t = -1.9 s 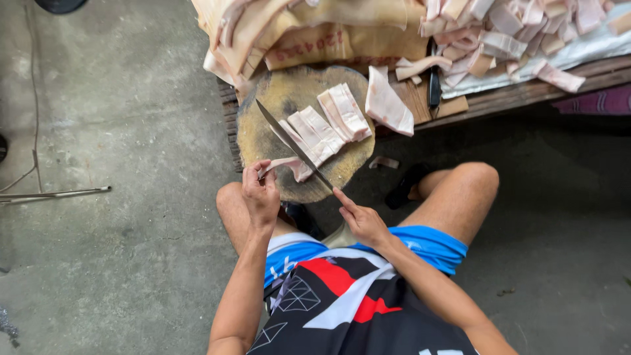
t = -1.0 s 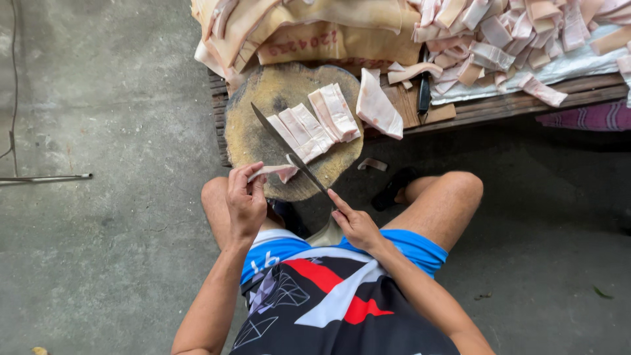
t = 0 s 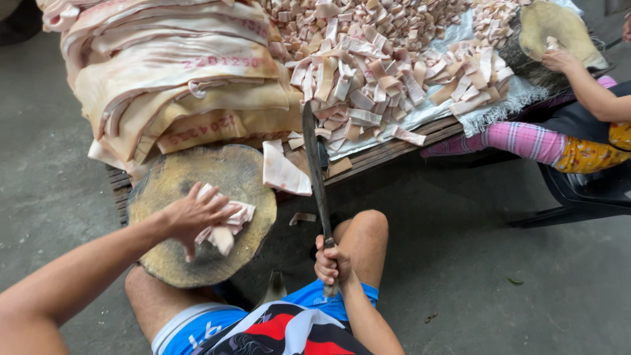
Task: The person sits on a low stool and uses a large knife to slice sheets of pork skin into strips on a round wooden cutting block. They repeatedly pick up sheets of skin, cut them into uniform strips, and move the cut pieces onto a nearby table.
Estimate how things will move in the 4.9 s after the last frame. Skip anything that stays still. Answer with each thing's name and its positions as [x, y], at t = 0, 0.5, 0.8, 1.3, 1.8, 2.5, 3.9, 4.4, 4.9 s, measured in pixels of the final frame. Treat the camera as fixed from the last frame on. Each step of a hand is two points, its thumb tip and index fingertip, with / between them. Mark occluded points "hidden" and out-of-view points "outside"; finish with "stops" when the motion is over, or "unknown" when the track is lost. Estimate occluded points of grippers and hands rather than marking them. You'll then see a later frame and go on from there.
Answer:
large knife: [318, 192] [334, 190] [352, 193] [354, 189] [339, 185] [230, 203] [226, 209] [233, 203] [240, 197]
bunch of pork skin strips: [223, 219] [232, 215] [238, 151] hidden hidden hidden hidden hidden hidden
small pork skin sheet: [283, 172] [283, 172] [283, 172] [285, 174] [263, 188] [211, 228] [209, 228] [216, 226] [207, 228]
left hand: [190, 258]/[239, 208] [215, 213]/[219, 205] [245, 160]/[245, 147] [289, 149]/[263, 132] [244, 181]/[241, 177] [168, 234]/[165, 227] [178, 228]/[179, 222] [180, 228]/[180, 221] [182, 227]/[185, 220]
right hand: [327, 251]/[321, 246] [335, 250]/[329, 244] [344, 243]/[342, 238] [346, 236]/[343, 230] [335, 245]/[331, 240] [262, 256]/[259, 233] [259, 258]/[254, 233] [266, 269]/[263, 247] [268, 255]/[266, 229]

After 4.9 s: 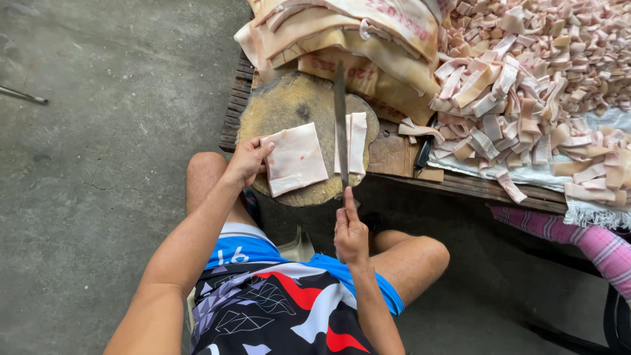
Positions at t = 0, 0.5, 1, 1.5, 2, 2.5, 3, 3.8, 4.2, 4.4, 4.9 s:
large knife: [343, 148] [341, 122] [317, 166] [313, 145] [532, 205] [326, 158] [302, 147] [294, 154] [326, 177] [383, 181] [439, 214]
bunch of pork skin strips: [351, 143] [351, 143] [351, 143] [351, 143] [351, 143] [351, 143] [351, 143] [351, 143] [343, 161] [348, 154] [384, 169]
left hand: [273, 144]/[276, 140] [270, 144]/[270, 140] [271, 142]/[272, 140] [278, 145]/[277, 139] [280, 141]/[279, 135] [272, 137]/[272, 132] [253, 156]/[234, 150] [237, 160]/[240, 148] [308, 160]/[283, 151] [317, 153]/[300, 140] [348, 159]/[385, 144]
right hand: [338, 212]/[348, 189] [346, 223]/[359, 195] [322, 218]/[329, 195] [319, 216]/[326, 193] [367, 253]/[381, 234] [328, 212]/[335, 189] [313, 224]/[321, 200] [311, 221]/[315, 198] [339, 223]/[343, 199] [376, 233]/[372, 209] [413, 253]/[415, 228]

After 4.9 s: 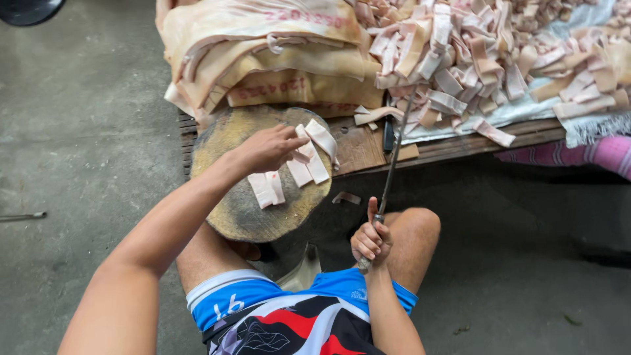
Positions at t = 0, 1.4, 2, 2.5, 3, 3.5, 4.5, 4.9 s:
large knife: [389, 177] [386, 164] [419, 168] [383, 134] [310, 91] [336, 122] [422, 180] [326, 174]
bunch of pork skin strips: [294, 164] [285, 160] [352, 99] hidden hidden hidden hidden hidden
long stamped pork skin sheet: [261, 22] [261, 22] [261, 22] [261, 22] [264, 28] [250, 33] [300, 109] [279, 172]
left hand: [287, 159]/[313, 131] [275, 170]/[285, 160] [347, 113]/[341, 82] [321, 60]/[324, 56] [192, 59]/[199, 16] [225, 49]/[231, 40] [272, 94]/[276, 101] [187, 198]/[208, 188]
right hand: [379, 225]/[372, 201] [370, 230]/[370, 200] [394, 224]/[396, 198] [364, 192]/[360, 171] [312, 135]/[304, 128] [345, 169]/[333, 161] [405, 229]/[397, 214] [342, 232]/[350, 206]

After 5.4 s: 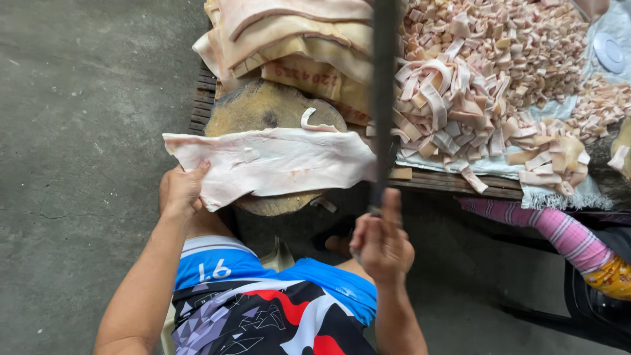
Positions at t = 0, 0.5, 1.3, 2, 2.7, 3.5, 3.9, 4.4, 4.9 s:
large knife: [384, 108] [300, 171] [311, 148] [351, 122] [284, 159] [293, 150] [284, 151] [452, 139] [304, 165]
long stamped pork skin sheet: [271, 163] [267, 170] [283, 148] [252, 165] [243, 166] [241, 155] [245, 164] [243, 160] [240, 171]
stamped pork skin end piece: hidden hidden hidden [327, 147] [327, 147] [327, 147] [327, 147] [327, 147] [340, 156]
left hand: [210, 162]/[209, 157] [202, 166]/[202, 159] [214, 166]/[210, 153] [192, 164]/[192, 155] [204, 159]/[205, 148] [198, 156]/[198, 145] [204, 165]/[205, 156] [204, 157]/[204, 152] [209, 162]/[209, 155]
right hand: [371, 225]/[392, 195] [307, 231]/[315, 207] [314, 193]/[314, 201] [325, 229]/[342, 210] [295, 221]/[299, 196] [311, 217]/[313, 195] [298, 224]/[303, 200] [344, 247]/[355, 220] [316, 215]/[321, 194]

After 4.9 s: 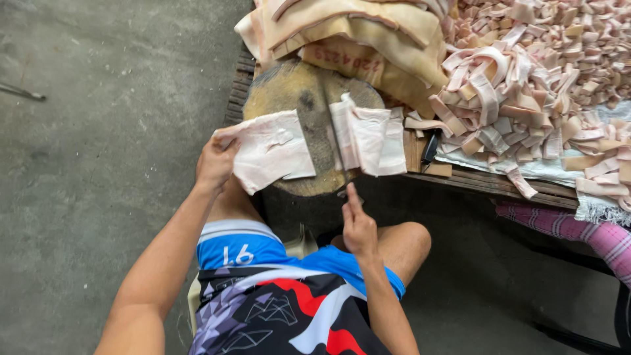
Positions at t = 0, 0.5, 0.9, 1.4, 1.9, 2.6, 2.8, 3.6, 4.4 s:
large knife: [337, 146] [302, 141] [512, 170] [332, 145] [310, 147] [309, 157] [344, 147] [411, 113] [347, 149]
long stamped pork skin sheet: [270, 149] [274, 145] [277, 144] [255, 131] [275, 179] [277, 182] [268, 163] [290, 138] [282, 143]
bunch of pork skin strips: [344, 135] [336, 126] [336, 126] [337, 125] [346, 135] [346, 135] [347, 125] [353, 125] [358, 131]
left hand: [239, 137]/[239, 130] [248, 134]/[249, 124] [248, 134]/[248, 125] [231, 129]/[230, 121] [269, 197]/[254, 184] [269, 199]/[255, 186] [251, 168]/[243, 157] [270, 131]/[270, 127] [289, 125]/[287, 117]
right hand: [345, 200]/[352, 178] [313, 206]/[318, 181] [365, 235]/[364, 221] [338, 214]/[345, 190] [318, 221]/[325, 196] [326, 222]/[329, 198] [346, 214]/[354, 191] [374, 238]/[391, 206] [350, 203]/[357, 179]

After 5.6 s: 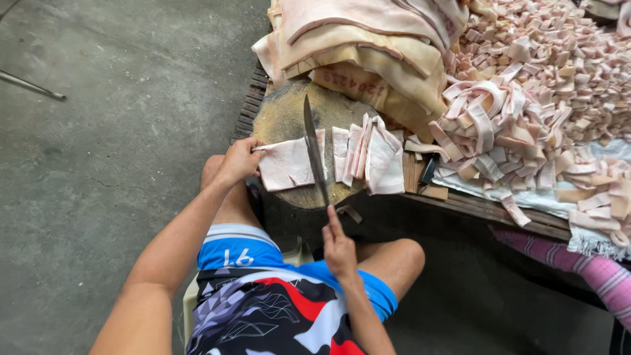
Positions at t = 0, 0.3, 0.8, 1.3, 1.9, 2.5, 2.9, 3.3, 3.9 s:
large knife: [317, 168] [348, 144] [327, 132] [315, 164] [299, 153] [305, 155] [316, 152] [315, 130] [298, 143]
long stamped pork skin sheet: [290, 163] [292, 159] [292, 159] [293, 161] [289, 158] [290, 154] [291, 149] stops
bunch of pork skin strips: [350, 152] [344, 146] stops
left hand: [266, 146]/[268, 144] [269, 146]/[275, 141] [272, 140]/[272, 141] [272, 140]/[270, 141] [273, 143]/[275, 140] [273, 142]/[273, 140] [258, 145]/[259, 138] [255, 151]/[254, 145] [254, 151]/[251, 142]
right hand: [327, 221]/[333, 200] [342, 215]/[354, 191] [333, 221]/[347, 192] [322, 221]/[329, 199] [308, 217]/[315, 193] [312, 221]/[319, 197] [313, 227]/[332, 199] [324, 223]/[336, 192] [309, 217]/[318, 191]

